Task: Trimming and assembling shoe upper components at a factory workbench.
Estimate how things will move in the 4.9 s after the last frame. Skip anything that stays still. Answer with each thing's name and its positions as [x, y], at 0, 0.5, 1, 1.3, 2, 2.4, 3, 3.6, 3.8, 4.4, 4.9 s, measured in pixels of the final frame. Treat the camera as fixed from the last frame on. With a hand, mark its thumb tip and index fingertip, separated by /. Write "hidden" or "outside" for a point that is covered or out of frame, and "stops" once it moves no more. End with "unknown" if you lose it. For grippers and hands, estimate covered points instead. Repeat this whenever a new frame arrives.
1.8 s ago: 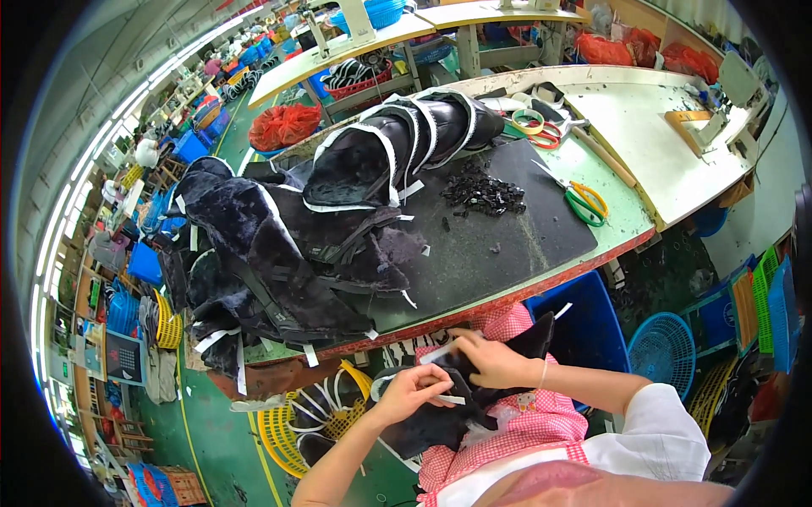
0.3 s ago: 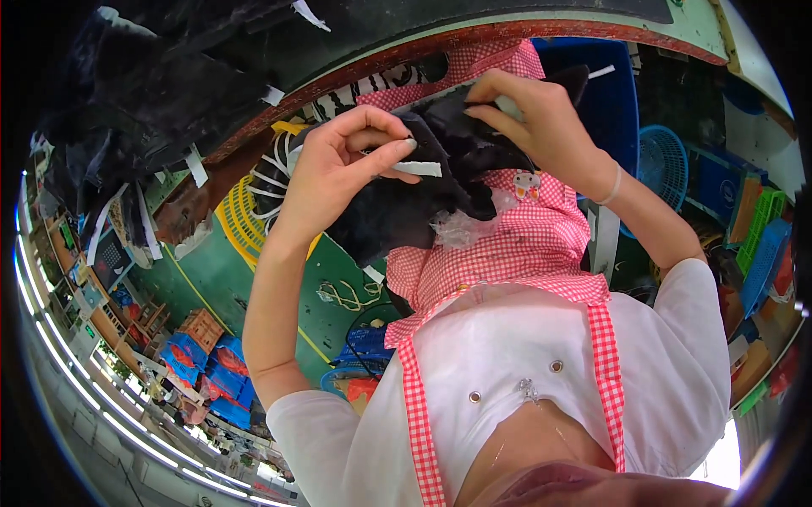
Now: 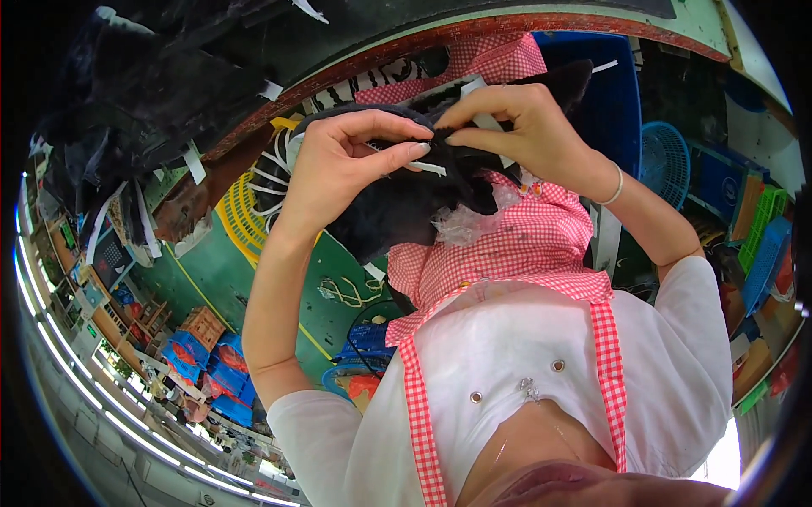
black fur-lined boot upper with white trim: [438, 152] [444, 155] [445, 155] [424, 141] [415, 153] [397, 20] [433, 33] [403, 98] [406, 84] [408, 168] [413, 180]
left hand: [420, 151]/[425, 132] [427, 156]/[435, 140] [435, 156]/[435, 144] [430, 150]/[434, 147] [403, 128]/[380, 100] [410, 114]/[402, 74] [497, 90]/[466, 42] [356, 143]/[385, 81] [346, 127]/[383, 75] [338, 196]/[369, 111] [371, 156]/[396, 115]
right hand: [460, 145]/[458, 122] [466, 160]/[468, 120] [463, 156]/[472, 118] [469, 165]/[453, 151] [453, 190]/[451, 184] [493, 69]/[507, 55] outside [446, 70]/outside [443, 47]/outside outside outside

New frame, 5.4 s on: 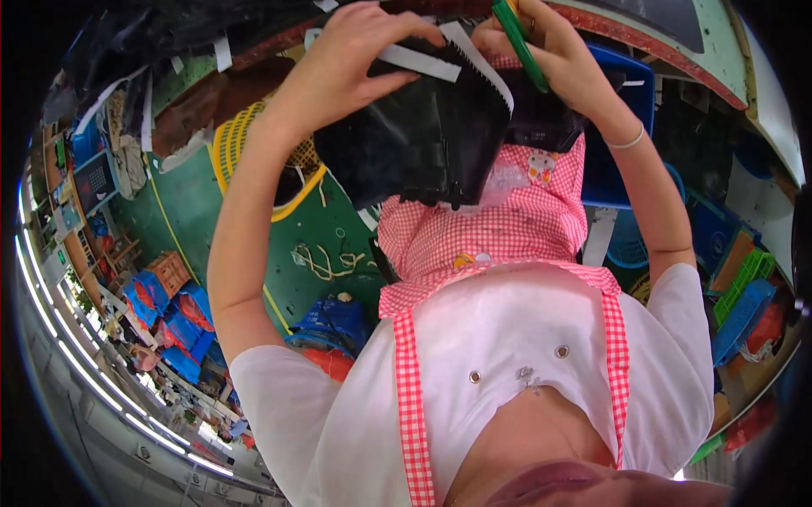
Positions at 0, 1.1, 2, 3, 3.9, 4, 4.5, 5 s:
black fur-lined boot upper with white trim: [419, 127] [423, 139] [440, 145] [389, 179] [380, 185] [400, 169] hidden hidden
black fur-lined boot upper with white trim: [539, 120] [539, 120] [539, 120] [539, 120] [539, 120] [539, 120] [539, 120] [444, 117]
scissors with green and yellow handles: [510, 23] [485, 55] [494, 59] [545, 7] outside outside [707, 6] [707, 6]
left hand: [407, 72]/[433, 41] [430, 84]/[448, 62] [404, 106]/[424, 94] [457, 126]/[441, 111] [442, 173]/[419, 147] [447, 194]/[419, 176] unknown
right hand: [488, 37]/[493, 18] [465, 85]/[467, 38] [465, 88]/[495, 55] [548, 67]/[535, 62] [676, 4]/[695, 20] [690, 4]/[706, 14] [636, 19]/[627, 10] [466, 108]/[468, 80]

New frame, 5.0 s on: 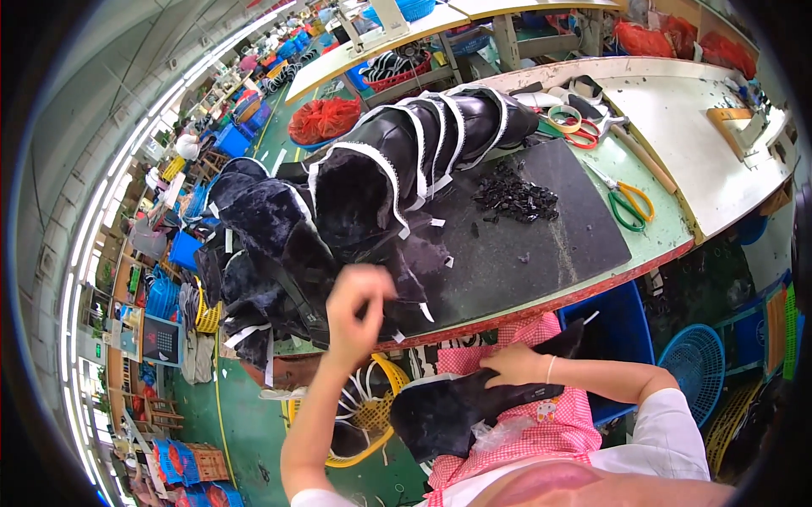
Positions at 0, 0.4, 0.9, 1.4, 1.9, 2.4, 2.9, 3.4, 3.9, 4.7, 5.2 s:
black fur-lined boot upper with white trim: [476, 395] [474, 394] [486, 396] [491, 396] [484, 395] [468, 402] [450, 406] [449, 410] [447, 409] [444, 416] [468, 393]
small black zipper slider: hidden hidden hidden hidden [477, 223] [473, 305] [465, 390] [468, 395] [467, 392] [465, 401] hidden
left hand: [385, 299]/[387, 285] [423, 436]/[442, 411] [456, 394]/[459, 380] [475, 416]/[468, 414] [459, 407]/[456, 385] [462, 402]/[458, 399] [459, 401]/[459, 395] [457, 403]/[459, 397] [460, 402]/[460, 397] [460, 404]/[458, 401] [456, 403]/[455, 402]
right hand: [488, 387]/[487, 366] [479, 400]/[479, 379] [470, 417]/[483, 416] [476, 421]/[477, 418] [482, 229]/[474, 216] [487, 233]/[483, 224] [473, 391]/[470, 382] [477, 397]/[469, 388] [474, 396]/[465, 386] [473, 399]/[460, 378] [507, 382]/[523, 380]

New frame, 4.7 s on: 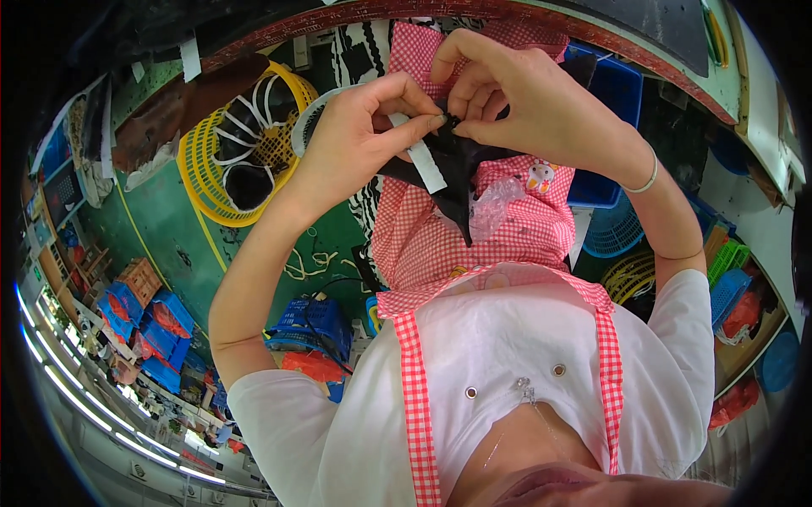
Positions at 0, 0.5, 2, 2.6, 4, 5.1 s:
black fur-lined boot upper with white trim: [457, 158] [471, 125] [440, 142] [454, 148] [449, 169] [446, 159]
left hand: [437, 127]/[430, 121] [424, 123]/[419, 120] [417, 131]/[416, 126] [429, 145]/[427, 128] [430, 153]/[426, 136] [433, 138]/[428, 135]
right hand: [466, 123]/[451, 78] [510, 111]/[530, 116] [451, 94]/[434, 83] [475, 139]/[472, 122] [468, 149]/[474, 121] [462, 167]/[455, 150]

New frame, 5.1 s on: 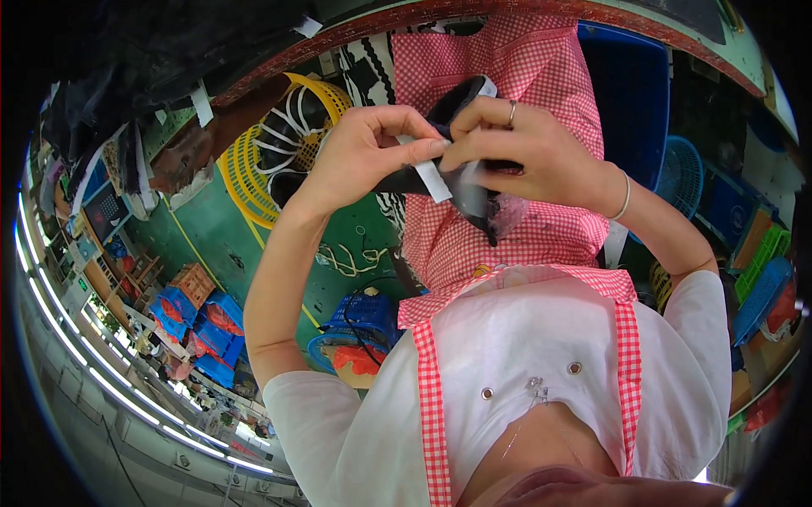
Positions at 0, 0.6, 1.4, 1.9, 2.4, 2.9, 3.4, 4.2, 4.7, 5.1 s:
black fur-lined boot upper with white trim: [457, 171] [454, 157] outside outside outside [479, 38] [472, 125] [438, 42] [409, 114] [414, 131]
left hand: [442, 152]/[439, 148] [436, 140]/[422, 125] [380, 37]/[399, 15] [427, 3]/outside [515, 26]/[518, 15] [401, 106]/[384, 41] [338, 132]/[411, 59] [404, 115]/[331, 47] [338, 78]/[334, 17] [413, 200]/[454, 192]
right hand: [472, 178]/[462, 164] [475, 195]/[467, 183] [465, 79]/[454, 27] [490, 55]/outside [570, 26]/[587, 11] unknown

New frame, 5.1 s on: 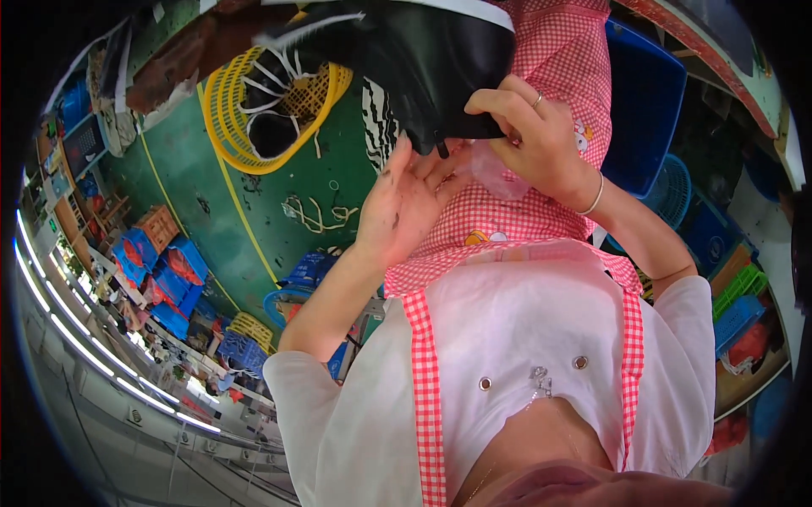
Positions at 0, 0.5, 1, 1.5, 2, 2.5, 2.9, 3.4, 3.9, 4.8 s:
black fur-lined boot upper with white trim: [425, 66] [433, 63] [436, 64] [439, 54] [460, 95] [476, 117] [472, 120] [474, 126] [475, 126] [468, 126]
left hand: [407, 139]/[454, 139] [395, 135]/[435, 116] [421, 119]/[459, 109] [472, 133]/[495, 163] [412, 145]/[450, 163] [466, 81]/[474, 51] [485, 61]/[476, 63] [488, 78]/[479, 76] [488, 77]/[483, 75] [491, 70]/[486, 71]
right hand: [491, 129]/[472, 105] [486, 140]/[467, 109] [470, 139]/[467, 126] [490, 53]/[495, 37] [506, 99]/[509, 85] [504, 132]/[500, 114] [491, 116]/[497, 103] [521, 136]/[514, 123] [532, 136]/[529, 116] [516, 135]/[510, 109]

